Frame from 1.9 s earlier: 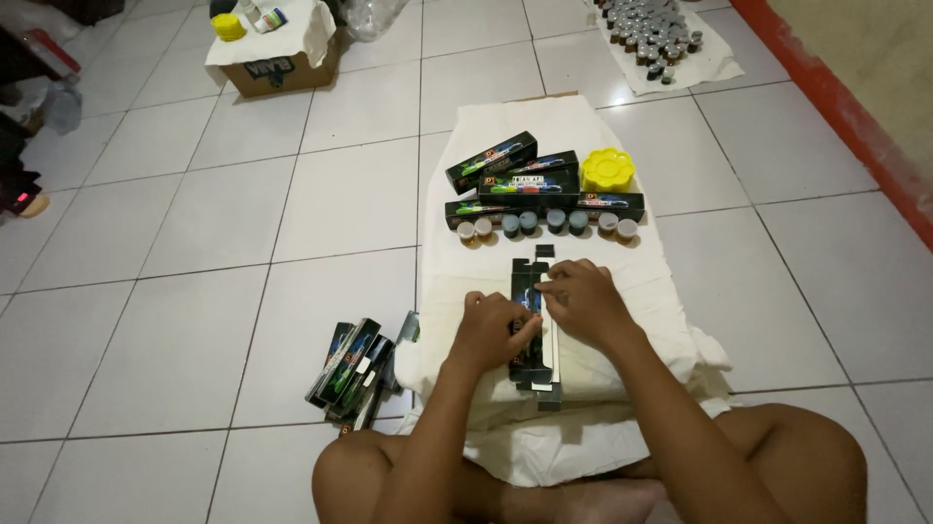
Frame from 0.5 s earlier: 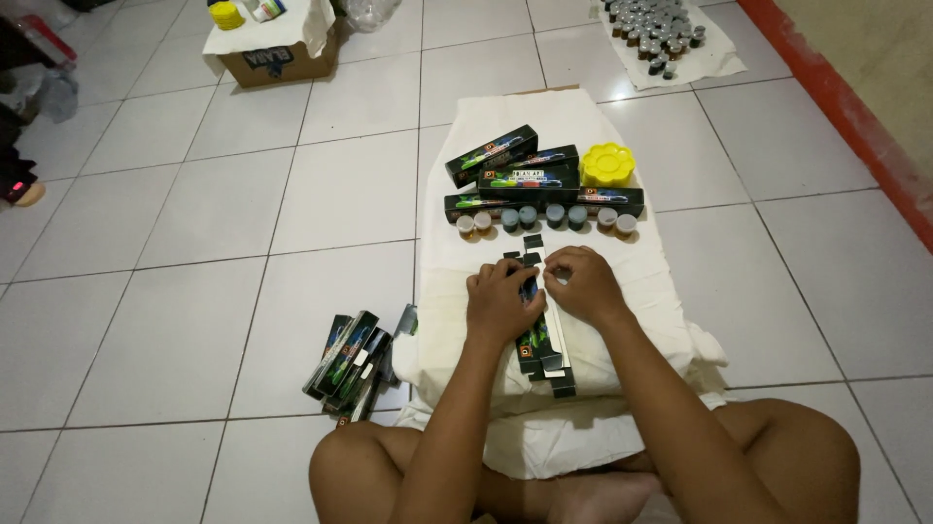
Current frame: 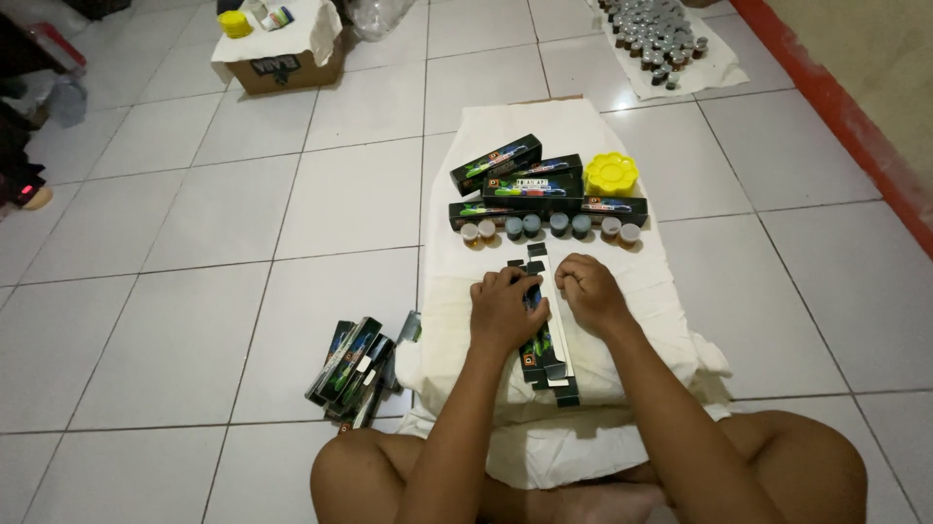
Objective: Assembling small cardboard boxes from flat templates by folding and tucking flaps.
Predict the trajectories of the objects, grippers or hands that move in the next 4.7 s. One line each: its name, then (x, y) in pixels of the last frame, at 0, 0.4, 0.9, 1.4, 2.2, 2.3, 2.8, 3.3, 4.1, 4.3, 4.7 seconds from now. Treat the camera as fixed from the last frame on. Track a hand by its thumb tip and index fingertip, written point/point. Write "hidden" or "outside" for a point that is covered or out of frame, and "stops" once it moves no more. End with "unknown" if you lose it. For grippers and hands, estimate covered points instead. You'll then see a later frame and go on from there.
right hand: (570, 280)/(558, 289) (577, 284)/(569, 280) (576, 285)/(575, 281) (572, 259)/(553, 273) (575, 279)/(564, 288) (570, 279)/(560, 289) (546, 277)/(541, 276) (546, 280)/(540, 277) (540, 276)/(547, 288) (538, 279)/(549, 293) (533, 300)/(547, 310)

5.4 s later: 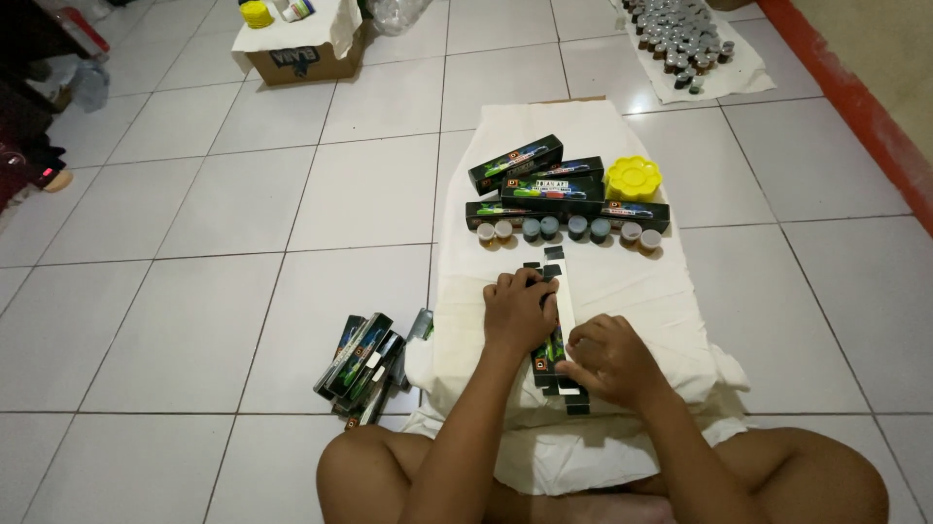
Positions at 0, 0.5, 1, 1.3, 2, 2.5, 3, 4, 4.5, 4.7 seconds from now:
flat black printed cardboard box template: (553, 330) (559, 334) (564, 309) (566, 307) (569, 305) (569, 304) (565, 333) (574, 335) stops
left hand: (551, 297)/(553, 292) (553, 294)/(539, 293) (551, 304)/(559, 294) (558, 307)/(560, 296) (558, 304)/(563, 294) (558, 303)/(562, 293) (563, 319)/(564, 315) (549, 310)/(553, 304) (555, 316)/(550, 306) (556, 317)/(549, 303)
right hand: (557, 361)/(575, 361) (575, 357)/(590, 360) (592, 307)/(578, 298) (587, 294)/(581, 285) (587, 293)/(585, 287) (579, 298)/(583, 292) (570, 302)/(569, 289) (562, 297)/(554, 291) (559, 296)/(557, 299) (559, 297)/(560, 303)

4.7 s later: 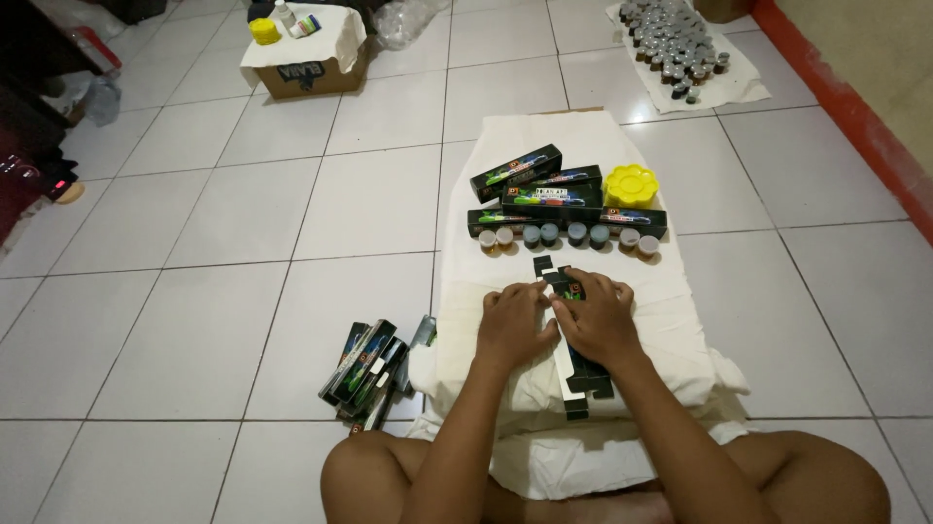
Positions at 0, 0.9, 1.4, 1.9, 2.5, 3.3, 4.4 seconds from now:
flat black printed cardboard box template: (571, 338) (569, 336) (570, 335) (571, 334) (574, 333) (577, 327) (542, 298)
left hand: (553, 322)/(546, 308) (550, 315)/(547, 293) (549, 321)/(547, 293) (550, 321)/(546, 290) (554, 321)/(549, 289) (552, 324)/(546, 293) (544, 310)/(546, 302)
right hand: (556, 302)/(557, 309) (554, 313)/(567, 334) (556, 333)/(569, 360) (557, 338)/(565, 360) (559, 349)/(572, 369) (579, 376)/(586, 378) (586, 320)/(590, 316)

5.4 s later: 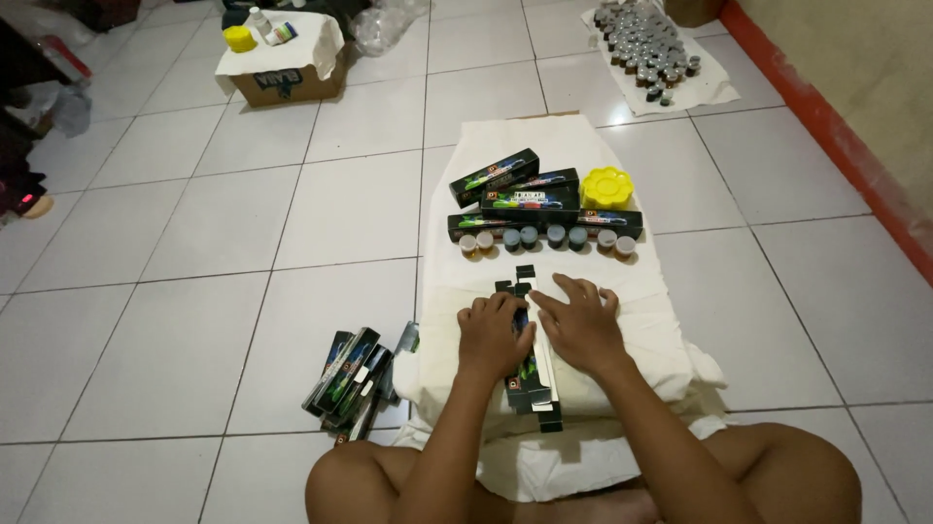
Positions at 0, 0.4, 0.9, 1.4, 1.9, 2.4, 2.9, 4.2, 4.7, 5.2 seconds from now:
flat black printed cardboard box template: (528, 349) (527, 349) (526, 348) (527, 350) (528, 350) (526, 346) (525, 347) (534, 317) stops
right hand: (545, 313)/(533, 299) (542, 311)/(530, 301) (542, 315)/(529, 307) (539, 319)/(529, 312) (533, 322)/(533, 328) (531, 334)/(542, 351) (539, 372)/(551, 378) (564, 315)/(560, 301) stops

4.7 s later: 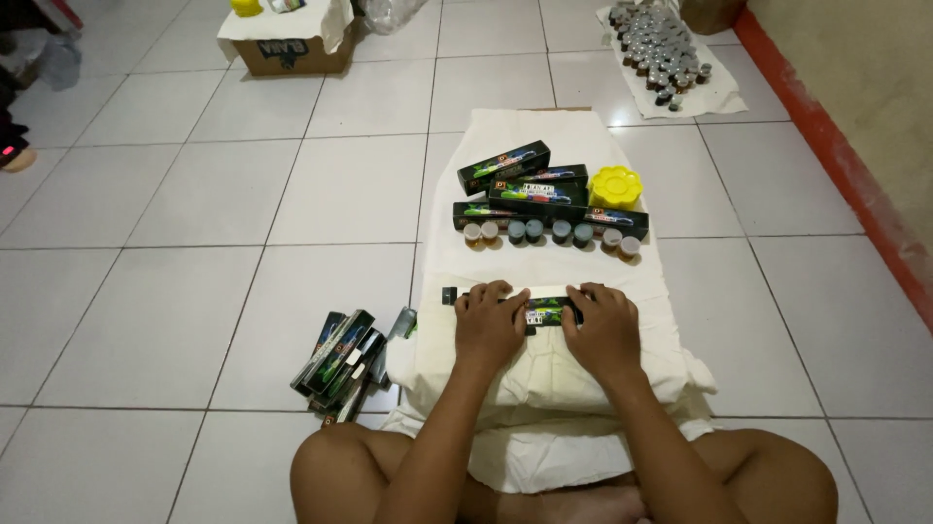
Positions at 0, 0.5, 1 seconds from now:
flat black printed cardboard box template: (539, 310) (536, 317) (549, 333)
left hand: (523, 312)/(527, 297) (529, 321)/(525, 309) (541, 324)/(533, 325)
right hand: (568, 310)/(568, 293) (562, 311)/(564, 295) (557, 301)/(541, 289)

